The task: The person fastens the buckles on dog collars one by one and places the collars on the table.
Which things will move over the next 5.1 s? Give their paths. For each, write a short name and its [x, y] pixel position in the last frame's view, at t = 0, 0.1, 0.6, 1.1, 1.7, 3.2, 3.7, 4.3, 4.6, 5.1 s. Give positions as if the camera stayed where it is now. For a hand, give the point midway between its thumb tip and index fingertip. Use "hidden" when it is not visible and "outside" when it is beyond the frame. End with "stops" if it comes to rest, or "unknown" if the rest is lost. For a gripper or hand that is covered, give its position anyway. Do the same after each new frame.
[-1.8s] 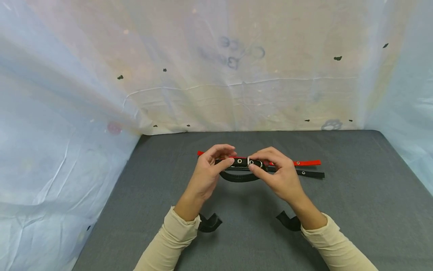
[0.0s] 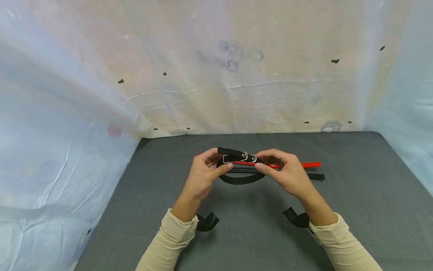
black dog collar with silver buckle: [241, 181] [242, 182] [242, 181] [242, 185] [247, 190] [248, 195] [247, 193] [248, 193] [246, 189] [245, 190]
left hand: [231, 159] [230, 158] [229, 157] [234, 160] [243, 168] [245, 170] [245, 169] [242, 164] [236, 161] [234, 159]
right hand: [254, 162] [254, 163] [255, 162] [252, 162] [248, 164] [254, 172] [252, 171] [247, 167] [247, 168] [251, 165]

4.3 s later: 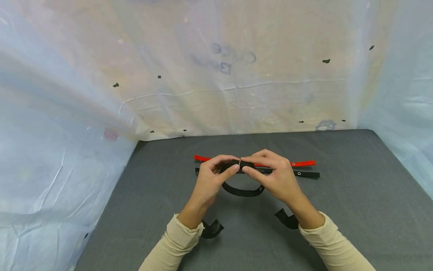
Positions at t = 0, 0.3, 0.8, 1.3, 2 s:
black dog collar with silver buckle: [242, 193] [240, 189] [240, 189] [244, 190] [231, 200]
left hand: [236, 164] [230, 161] [228, 159] [233, 161] [221, 156]
right hand: [241, 167] [242, 168] [245, 165] [248, 163] [243, 183]

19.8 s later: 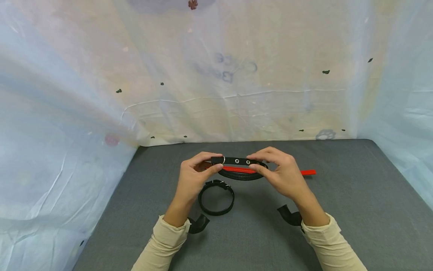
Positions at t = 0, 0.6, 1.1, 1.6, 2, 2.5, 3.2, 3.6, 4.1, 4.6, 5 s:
black dog collar with silver buckle: [243, 177] [245, 179] [247, 184] [246, 184] [245, 187] [244, 191] [242, 196] [238, 195] stops
left hand: [219, 161] [227, 167] [230, 170] [229, 170] [226, 169] [225, 166] [226, 168] [226, 167] [227, 167] [230, 169] [227, 165]
right hand: [247, 165] [241, 170] [238, 174] [238, 173] [238, 172] [239, 170] [241, 167] [238, 166] [236, 169] stops

